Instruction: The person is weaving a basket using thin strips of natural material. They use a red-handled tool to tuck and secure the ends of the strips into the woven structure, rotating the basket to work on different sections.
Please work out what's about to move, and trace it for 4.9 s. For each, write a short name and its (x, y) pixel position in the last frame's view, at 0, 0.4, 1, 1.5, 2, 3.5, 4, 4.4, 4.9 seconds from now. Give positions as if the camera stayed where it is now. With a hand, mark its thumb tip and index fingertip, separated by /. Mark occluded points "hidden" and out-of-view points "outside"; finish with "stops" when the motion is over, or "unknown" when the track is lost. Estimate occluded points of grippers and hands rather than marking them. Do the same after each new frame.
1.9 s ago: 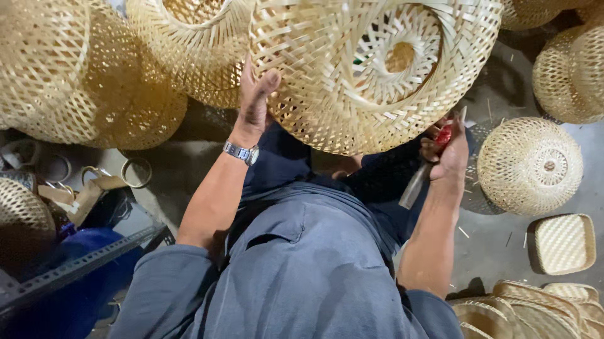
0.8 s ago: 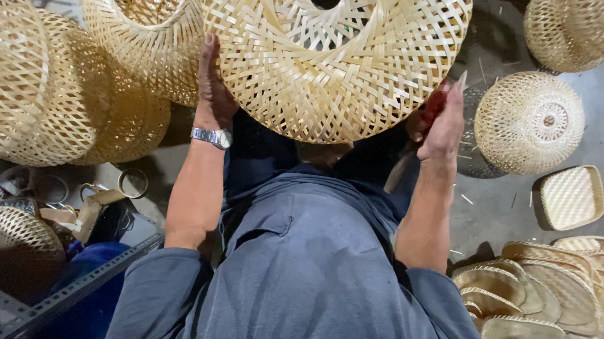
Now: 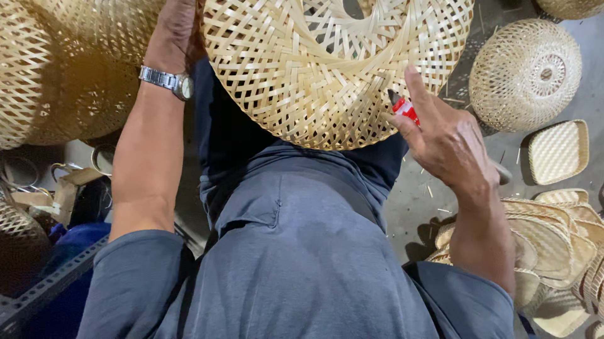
large woven bamboo basket: hidden hidden (340, 47) (340, 48) (340, 49) (338, 52) (335, 51) (332, 51) (328, 51)
red-handled knife: (412, 117) (409, 106) (404, 95) (413, 97) (422, 98) (473, 84) (420, 114) (455, 124) (463, 102)
right hand: (392, 120)/(416, 65) (388, 113)/(417, 55) (390, 104)/(397, 52) (386, 116)/(381, 88) (409, 98)/(421, 53) (458, 73)/(483, 41) (410, 105)/(426, 67) (483, 75)/(461, 90) (453, 84)/(447, 66)

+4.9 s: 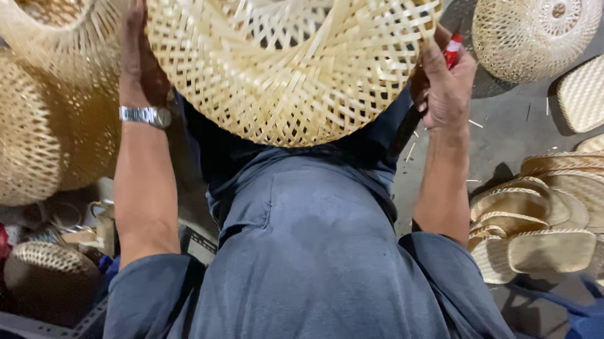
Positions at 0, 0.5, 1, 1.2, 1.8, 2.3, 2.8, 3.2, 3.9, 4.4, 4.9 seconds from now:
large woven bamboo basket: (293, 42) (280, 21) outside outside outside outside (256, 14) (284, 28) (274, 27) stops
red-handled knife: (445, 62) (451, 48) (385, 111) (378, 99) (380, 93) (417, 106) (417, 70) (401, 75) hidden hidden (414, 65)
left hand: (132, 15)/outside (119, 38)/(118, 12) (131, 62)/(138, 33) (134, 66)/(141, 35) (146, 70)/(148, 36) (134, 58)/(151, 30) (126, 39)/(130, 26) (115, 5)/outside (327, 112)/(257, 50) (325, 111)/(253, 41) (344, 79)/(248, 2)
right hand: (428, 45)/(422, 26) (459, 37)/(433, 1) (395, 56)/(419, 1) (384, 37)/outside (386, 26)/outside (469, 18)/outside (447, 29)/(417, 12) (406, 53)/(389, 29) (404, 69)/(390, 41) (403, 66)/(388, 40) (398, 70)/(393, 37)

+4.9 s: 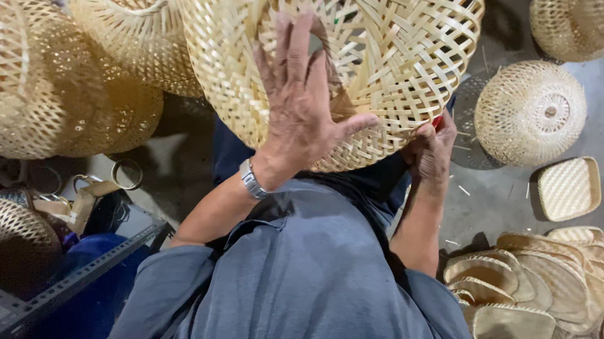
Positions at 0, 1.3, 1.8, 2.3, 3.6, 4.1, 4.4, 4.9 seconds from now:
large woven bamboo basket: (330, 61) (326, 47) (327, 52) (328, 56) (339, 48) (332, 45) (344, 45) (340, 37)
red-handled knife: (434, 124) (430, 147) (433, 150) (425, 151) (453, 137) (432, 133) (477, 131) (438, 145)
left hand: (384, 119)/(320, 39) (342, 59)/(298, 14) unknown
right hand: (423, 125)/(419, 98) (466, 121)/(447, 89) (405, 123)/(435, 97) (402, 127)/(417, 97) (426, 107)/(450, 91) (418, 105)/(434, 87) (457, 118)/(469, 85) (410, 108)/(441, 100)

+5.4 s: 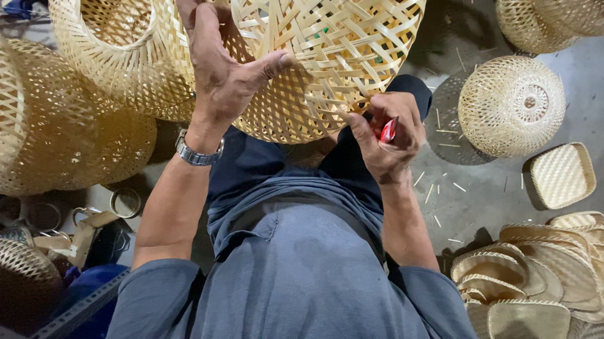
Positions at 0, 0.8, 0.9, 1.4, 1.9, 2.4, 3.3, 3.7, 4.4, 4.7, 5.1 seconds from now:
large woven bamboo basket: (291, 45) (287, 37) (310, 34) (284, 30) (257, 25) (254, 23) outside outside outside outside outside
red-handled knife: (388, 134) (418, 104) (409, 103) (372, 124) (370, 121) (372, 122) (359, 127) (358, 127) (354, 123) (374, 115) outside
left hand: (291, 59)/(242, 26) (281, 71)/(234, 23) (286, 72)/(233, 2) unknown
right hand: (348, 117)/(375, 99) (404, 88)/(405, 61) (398, 96)/(384, 78) (369, 104)/(357, 100) (367, 101)/(354, 99) (390, 95)/(358, 86) (369, 102)/(348, 104) (364, 106)/(348, 108) (350, 117)/(346, 118) (384, 83)/(365, 90) outside

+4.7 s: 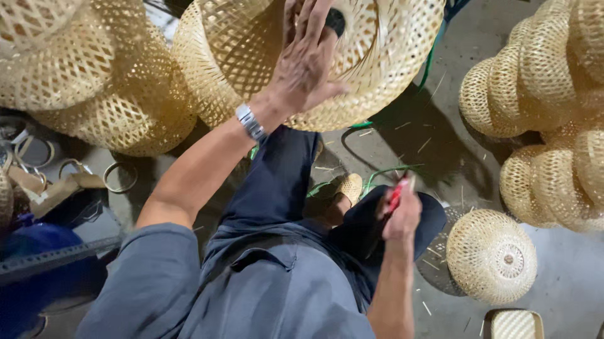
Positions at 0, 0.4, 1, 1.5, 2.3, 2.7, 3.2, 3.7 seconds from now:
large woven bamboo basket: (321, 38) (335, 57) (345, 67) (346, 73) (351, 81) (353, 80) (352, 83) (351, 78)
red-handled knife: (392, 202) (431, 103) (422, 78) (429, 93) (439, 115) (426, 105) (449, 89) (420, 116)
left hand: (347, 86)/(326, 43) (334, 87)/(348, 57) (348, 109)/(366, 68) (350, 109)/(368, 78) (349, 117)/(360, 94) (351, 124)/(370, 93) (353, 124)/(372, 95) (356, 127)/(375, 94)
right hand: (410, 182)/(392, 179) (414, 96)/(460, 64) (417, 87)/(441, 52) (425, 91)/(438, 62) (431, 106)/(477, 70) (411, 105)/(437, 67) (431, 94)/(446, 68) (403, 112)/(434, 77)

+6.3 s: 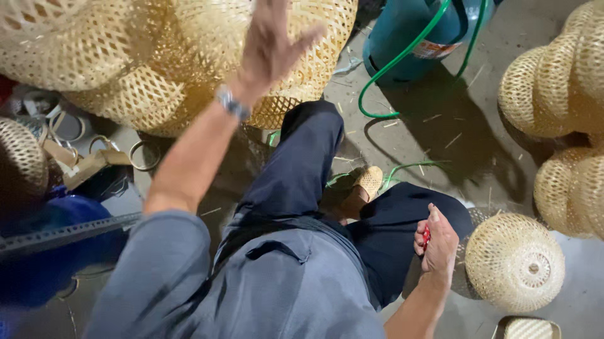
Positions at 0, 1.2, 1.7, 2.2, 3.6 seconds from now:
red-handled knife: (425, 240) (392, 134) (440, 133) (513, 200) (511, 235)
round woven bamboo basket: (514, 263) (514, 263) (514, 263) (514, 263) (482, 165)
left hand: (314, 28)/outside (274, 288)/(271, 240) (233, 241)/(232, 217) (212, 281)/(216, 255) (368, 220)/(368, 140)
right hand: (435, 213)/(429, 204) (379, 125)/(385, 135) (428, 120)/(446, 103) (499, 189)/(517, 190) (479, 206)/(534, 199)

